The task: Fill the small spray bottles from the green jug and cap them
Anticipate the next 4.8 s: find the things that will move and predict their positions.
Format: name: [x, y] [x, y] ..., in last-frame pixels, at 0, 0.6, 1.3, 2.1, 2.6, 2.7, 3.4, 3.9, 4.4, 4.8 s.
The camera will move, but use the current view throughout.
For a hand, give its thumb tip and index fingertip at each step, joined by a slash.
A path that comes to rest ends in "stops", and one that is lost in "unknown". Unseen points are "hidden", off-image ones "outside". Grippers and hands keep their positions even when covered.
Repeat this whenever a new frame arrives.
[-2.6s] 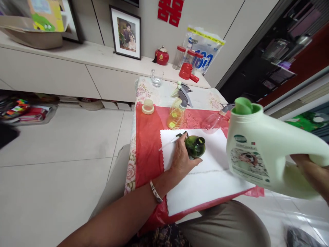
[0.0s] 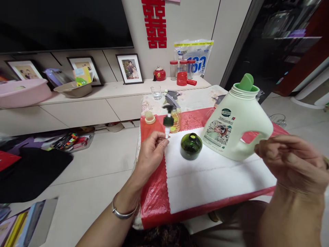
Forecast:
dark pump head with tube: [169, 118] [182, 114] [185, 122] [200, 127] [197, 127] [198, 127] [194, 130] stops
left hand: [167, 140]/[167, 140] [191, 130]/[189, 131] [192, 135]/[195, 138] [195, 139]/[197, 136] [192, 142]/[191, 132] [192, 142]/[191, 132] [191, 142]/[189, 132] [190, 140]/[190, 132] stops

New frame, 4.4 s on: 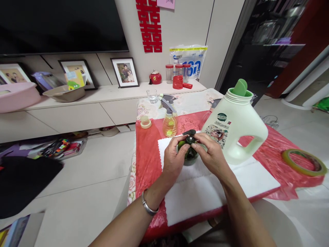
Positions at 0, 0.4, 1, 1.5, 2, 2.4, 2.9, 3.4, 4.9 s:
left hand: [187, 144]/[187, 137] [187, 143]/[187, 137] [194, 141]/[188, 137] stops

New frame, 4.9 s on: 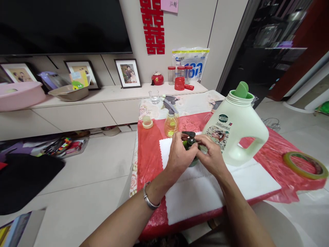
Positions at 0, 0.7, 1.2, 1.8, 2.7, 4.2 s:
round dark green bottle: [191, 153] [191, 153] [191, 153] [189, 154] [190, 152] [299, 176]
dark pump head with tube: [190, 138] [191, 137] [192, 136] [192, 137] [209, 133] outside
left hand: [194, 144]/[189, 136] [193, 145]/[189, 140] [193, 145]/[191, 139] [180, 143]/[188, 141] [180, 143]/[191, 145] [193, 154]/[196, 147]
right hand: [194, 146]/[192, 141] [195, 146]/[193, 142] [194, 147]/[193, 142] [189, 145]/[192, 140] [204, 143]/[205, 135] [275, 182]/outside

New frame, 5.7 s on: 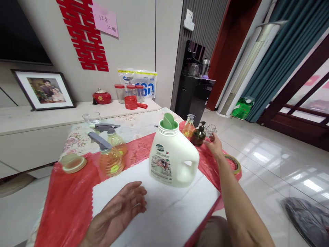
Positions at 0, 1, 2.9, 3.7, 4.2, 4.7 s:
large light green detergent jug: [172, 154] [169, 161] stops
clear pink spray bottle: hidden [136, 149] [93, 227] [118, 228] [115, 225] [130, 207]
grey and pink trigger spray head: [160, 129] [160, 129] [100, 172] [61, 211] [55, 209] [10, 218]
left hand: [125, 200]/[139, 184] [130, 190]/[132, 178] [113, 189]/[112, 183] [79, 229]/[100, 192] [82, 221]/[95, 199] [44, 214]/[62, 197]
right hand: [208, 134]/[209, 134] [200, 165]/[196, 160] unknown

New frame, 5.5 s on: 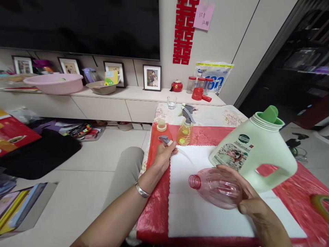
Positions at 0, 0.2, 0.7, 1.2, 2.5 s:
clear pink spray bottle: [218, 187] [218, 185] [218, 183] [219, 173] [205, 170]
grey and pink trigger spray head: [166, 141] [166, 140] [163, 146] [161, 149] [161, 149]
left hand: [179, 140]/[173, 145] [182, 143]/[175, 147] [179, 146]/[177, 150] [204, 184]/[202, 158] [213, 194]/[201, 156]
right hand: [245, 210]/[218, 167] [244, 209]/[219, 166] [239, 201]/[218, 164] [237, 191]/[220, 159] [280, 179]/[286, 163]

